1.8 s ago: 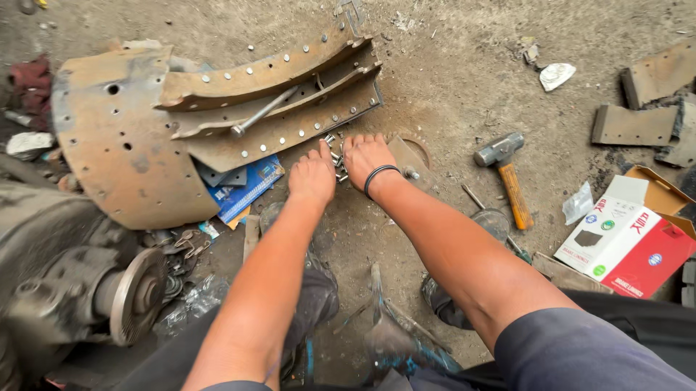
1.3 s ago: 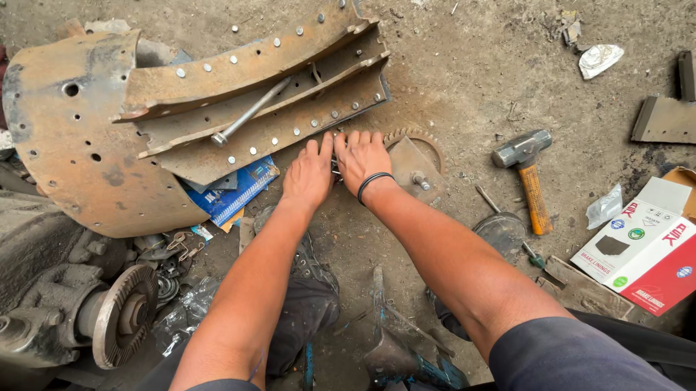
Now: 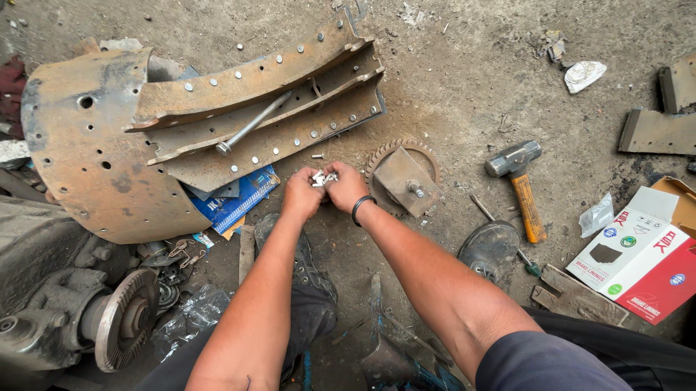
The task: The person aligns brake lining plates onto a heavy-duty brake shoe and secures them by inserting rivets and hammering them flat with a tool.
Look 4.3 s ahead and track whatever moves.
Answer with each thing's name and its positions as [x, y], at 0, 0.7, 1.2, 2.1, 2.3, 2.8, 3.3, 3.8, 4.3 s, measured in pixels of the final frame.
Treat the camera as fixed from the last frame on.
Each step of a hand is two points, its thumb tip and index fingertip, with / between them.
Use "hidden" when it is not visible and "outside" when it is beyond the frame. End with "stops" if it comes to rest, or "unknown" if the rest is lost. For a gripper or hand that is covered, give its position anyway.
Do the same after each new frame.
handful of small silver rivets: [323, 178] [432, 227] [509, 186] stops
left hand: [326, 187]/[321, 176] [419, 221]/[409, 207] [347, 181]/[336, 176] [341, 188]/[331, 174] [331, 183]/[330, 175] [310, 172]/[309, 172] [317, 158]/[311, 154] [317, 160]/[312, 159] [375, 223]/[372, 222]
right hand: [328, 182]/[326, 175] [412, 190]/[407, 195] [510, 171]/[506, 171] [421, 220]/[428, 220] [369, 238]/[371, 233] [342, 188]/[343, 169] [340, 194]/[350, 188] [335, 213]/[334, 207] [373, 210]/[365, 218]

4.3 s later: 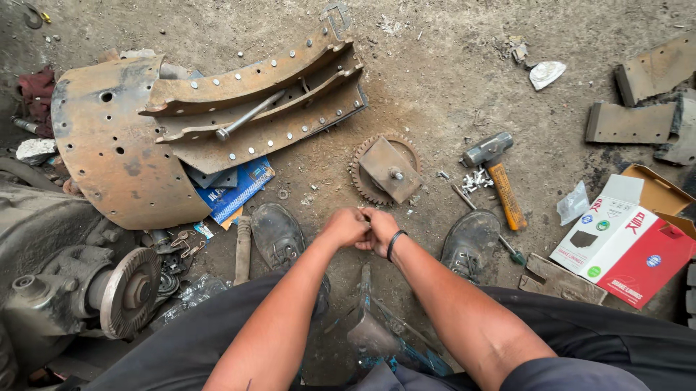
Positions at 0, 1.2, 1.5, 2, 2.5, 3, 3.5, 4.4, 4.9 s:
curved brake shoe with riveted lining plates: [261, 111] [261, 111] [261, 111] [261, 111] [261, 111] [261, 111] [261, 111] [289, 67] [314, 97]
long steel rivet punch: [251, 115] [251, 115] [251, 115] [251, 115] [269, 85] [260, 81] [455, 138] [563, 191] [555, 213]
left hand: [367, 223]/[364, 223] [346, 173]/[336, 163] [319, 106]/[301, 72] [245, 109]/[240, 100] [256, 109]/[250, 105] [242, 103]/[238, 102] [449, 127]/[446, 106] [211, 84]/[180, 56] [332, 173]/[288, 166]
right hand: [364, 210]/[357, 217] [515, 149]/[503, 148] [541, 102]/[545, 107] [583, 326]/[568, 220] [526, 270]/[523, 193] [514, 270]/[514, 192] [457, 193]/[473, 106] [528, 193]/[533, 176] [517, 206]/[517, 188]

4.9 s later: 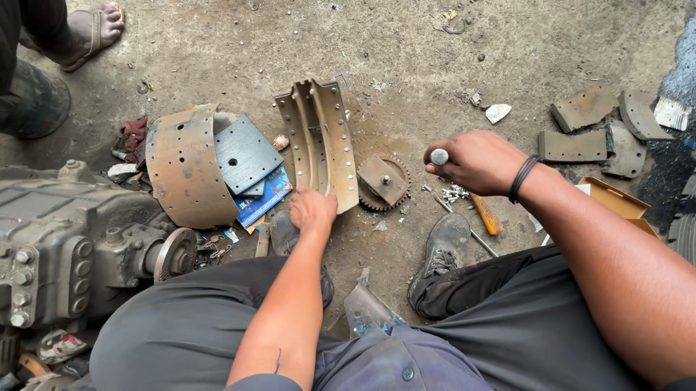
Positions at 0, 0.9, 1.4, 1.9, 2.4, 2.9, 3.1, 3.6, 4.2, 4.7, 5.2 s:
curved brake shoe with riveted lining plates: [321, 147] [309, 144] [310, 166] [310, 165] [320, 168] [312, 167] [314, 165] [318, 168] [300, 169] [298, 164] [308, 140]
long steel rivet punch: [439, 157] [423, 173] [422, 167] [419, 165] [420, 161] [424, 154] [421, 155] [410, 100] [306, 97] [380, 143] [377, 244]
left hand: [332, 195]/[302, 191] [339, 197]/[309, 193] [290, 216]/[251, 202] [259, 200]/[266, 202] [262, 200]/[269, 203] [264, 203]/[267, 201] [263, 201]/[265, 201] [266, 201]/[271, 205] [255, 215]/[263, 220] [241, 189]/[247, 202] [244, 99]/[238, 95]
right hand: [431, 169]/[434, 164] [427, 183]/[424, 180] [431, 176]/[422, 172] [424, 176]/[417, 171] [426, 173]/[417, 167] [429, 168]/[421, 163] [424, 168]/[420, 164] [407, 110]/[409, 117] [316, 110]/[343, 116] [343, 117]/[365, 131] [377, 188]/[379, 199]

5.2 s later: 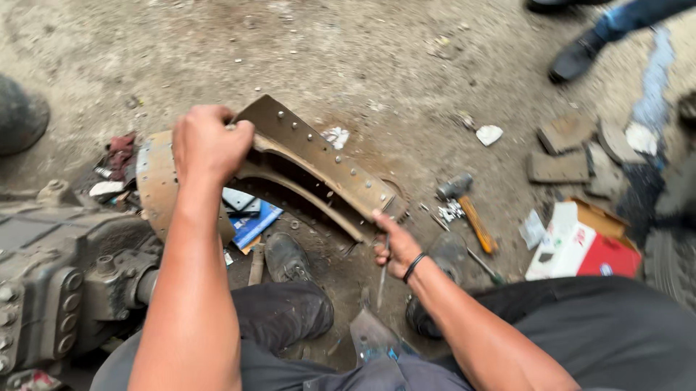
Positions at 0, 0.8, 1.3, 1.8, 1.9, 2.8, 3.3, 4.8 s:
curved brake shoe with riveted lining plates: [310, 168] [370, 197] [372, 193] [379, 189] [382, 185] [373, 180] stops
long steel rivet punch: [383, 277] [400, 308] [417, 288] [430, 273] [424, 278] hidden hidden hidden
left hand: [243, 126]/[235, 121] [344, 121]/[331, 117] [344, 110]/[335, 107] [357, 99]/[352, 97] stops
right hand: [377, 214]/[377, 224] [405, 245]/[401, 262] [403, 245]/[408, 271] [442, 237]/[439, 239] [432, 237]/[430, 238] [443, 226]/[445, 225] [405, 195]/[397, 188] [395, 197]/[389, 194]

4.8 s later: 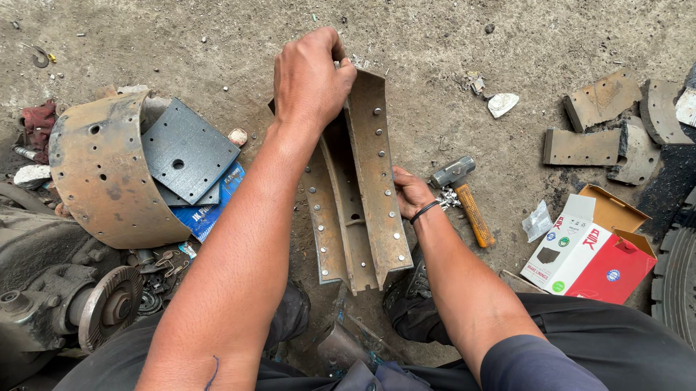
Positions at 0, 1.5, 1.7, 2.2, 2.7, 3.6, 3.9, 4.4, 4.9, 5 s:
curved brake shoe with riveted lining plates: [350, 182] [353, 179] [353, 178] [354, 178] [357, 179] [327, 212] [338, 196] [335, 176] stops
left hand: [343, 61]/[336, 62] [345, 55]/[340, 57] [345, 53]/[340, 57] [339, 54]/[336, 56] [359, 85]/[350, 84] [245, 150]/[277, 175] [248, 177]/[291, 190] [287, 169]/[290, 188] [313, 181]/[301, 184] [315, 183]/[301, 183]
right hand: [390, 173]/[383, 168] [399, 153]/[385, 160] [395, 158]/[385, 159] [423, 189]/[425, 190] [382, 189]/[388, 196] [436, 268]/[507, 252] [389, 243]/[472, 208] [397, 184]/[385, 201] [371, 210]/[378, 206] [367, 210]/[377, 205]

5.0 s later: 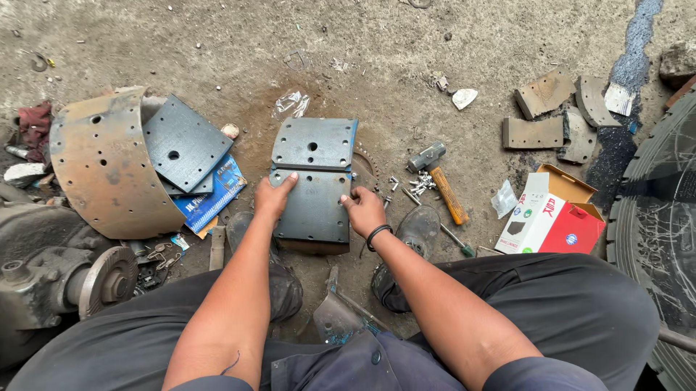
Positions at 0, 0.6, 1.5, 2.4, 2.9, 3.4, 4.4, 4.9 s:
curved brake shoe with riveted lining plates: [311, 180] [292, 178] [279, 173] [282, 183] stops
long steel rivet punch: [362, 249] [362, 249] [362, 249] [276, 133] [272, 157] [293, 149] [307, 155] [314, 150]
hammer with orange handle: [438, 179] [438, 179] [438, 179] [438, 179] [438, 179] [427, 169] [309, 188] [321, 187]
left hand: [296, 178]/[283, 182] [263, 182]/[266, 200] [314, 192]/[302, 171] [300, 133]/[299, 131] [304, 148]/[300, 158] [320, 157]/[308, 167] [333, 152]/[327, 151] [336, 147]/[329, 146]
right hand: [344, 199]/[353, 196] [332, 188]/[339, 186] [376, 217]/[386, 221] [300, 145]/[303, 137] [323, 152]/[321, 139] [428, 182]/[439, 173] [321, 177]/[328, 164] [331, 177]/[338, 165]

